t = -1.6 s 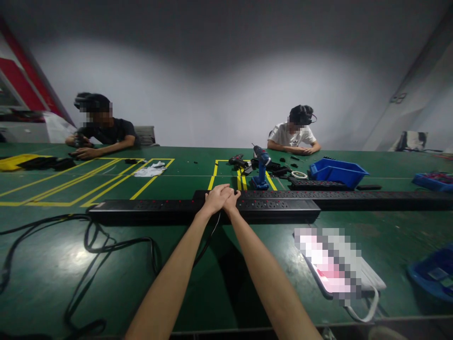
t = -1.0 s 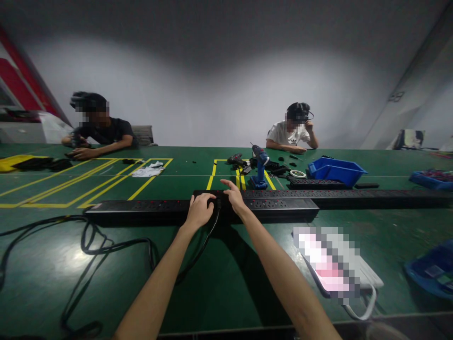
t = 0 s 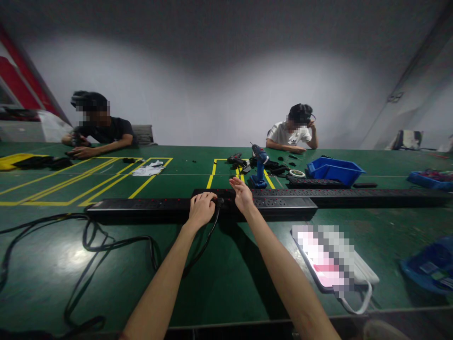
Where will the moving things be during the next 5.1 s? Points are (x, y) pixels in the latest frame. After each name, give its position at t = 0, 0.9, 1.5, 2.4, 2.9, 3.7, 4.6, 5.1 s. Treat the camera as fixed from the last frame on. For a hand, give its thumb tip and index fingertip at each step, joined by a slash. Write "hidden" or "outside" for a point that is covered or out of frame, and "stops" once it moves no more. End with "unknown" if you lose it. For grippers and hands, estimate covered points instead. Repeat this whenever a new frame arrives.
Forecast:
black power plug with cord: (220, 201) (220, 201) (220, 201) (216, 210) (215, 207) stops
right hand: (235, 186)/(234, 179) (233, 188)/(233, 182) (229, 194)/(228, 191) (215, 206)/(215, 214) stops

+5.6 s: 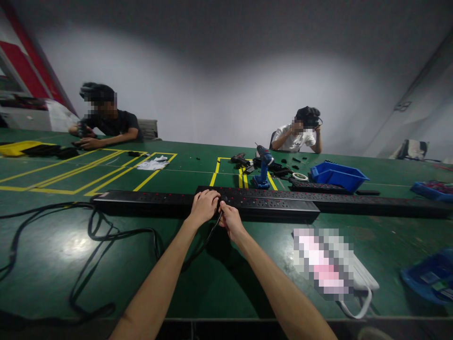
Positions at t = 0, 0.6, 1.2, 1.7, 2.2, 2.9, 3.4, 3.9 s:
black power plug with cord: (220, 203) (220, 202) (220, 203) (221, 203) (224, 179) (228, 220) (232, 222) (232, 222)
left hand: (217, 198)/(221, 196) (216, 199)/(221, 196) (216, 199)/(221, 196) (217, 199)/(221, 196) (216, 199)/(221, 197) (217, 199)/(221, 198) (218, 198)/(222, 197) (226, 201)/(225, 195)
right hand: (221, 201)/(220, 210) (222, 200)/(221, 210) (223, 199)/(221, 209) (223, 199)/(222, 210) (224, 191)/(222, 202) (226, 233)/(234, 240) (252, 208)/(255, 216) (293, 202)/(299, 200)

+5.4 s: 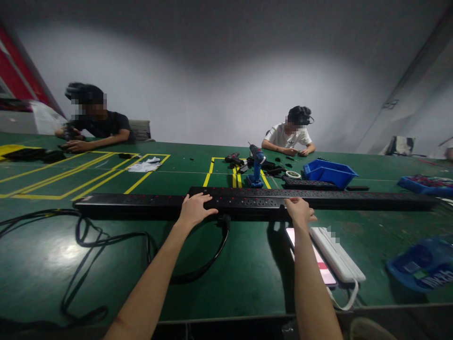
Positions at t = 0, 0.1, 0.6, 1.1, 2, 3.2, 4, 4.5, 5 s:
black power plug with cord: (224, 222) (224, 222) (224, 222) (224, 222) (224, 222) (224, 222) (226, 221) (224, 213) (210, 199)
left hand: (218, 209)/(214, 198) (217, 209)/(213, 198) (215, 209)/(208, 197) (214, 208)/(207, 197) (211, 208)/(194, 188) (211, 207)/(194, 190) (221, 222)/(237, 218) (223, 215)/(234, 211) (214, 200)/(218, 193)
right hand: (288, 201)/(290, 201) (286, 201)/(288, 201) (281, 203)/(283, 202) (281, 203)/(282, 202) (279, 200)/(285, 198) (278, 196)/(283, 197) (278, 195)/(276, 194) stops

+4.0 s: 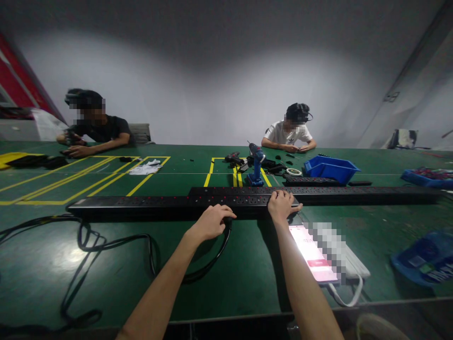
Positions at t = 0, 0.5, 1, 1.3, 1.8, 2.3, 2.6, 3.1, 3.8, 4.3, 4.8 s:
black power plug with cord: (227, 221) (225, 213) (210, 199) stops
left hand: (222, 222)/(238, 217) (224, 215)/(234, 211) (214, 200)/(218, 193) (215, 200)/(218, 193) (216, 201)/(217, 195) (217, 200)/(219, 194) (218, 201)/(219, 194) (217, 200)/(218, 195) (219, 201)/(218, 196) (218, 201)/(211, 188) unknown
right hand: (278, 193)/(277, 192) (278, 193)/(276, 193) (279, 195)/(276, 193) (278, 195)/(276, 193) (278, 195)/(276, 193) (278, 195)/(276, 193) (278, 196)/(276, 193) (278, 196)/(276, 193) (278, 196)/(275, 193) (230, 185)/(229, 183) (208, 188)/(214, 183)

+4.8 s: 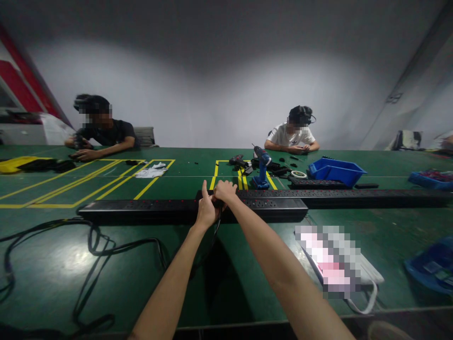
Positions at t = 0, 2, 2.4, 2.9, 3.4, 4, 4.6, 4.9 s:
black power plug with cord: (218, 203) (221, 212) (220, 205) stops
right hand: (215, 191)/(220, 186) (221, 188)/(218, 190) (223, 189)/(220, 189) (228, 207)/(224, 199) (230, 209)/(226, 200) (231, 208)/(226, 202) (228, 209)/(223, 205) (228, 209)/(224, 205)

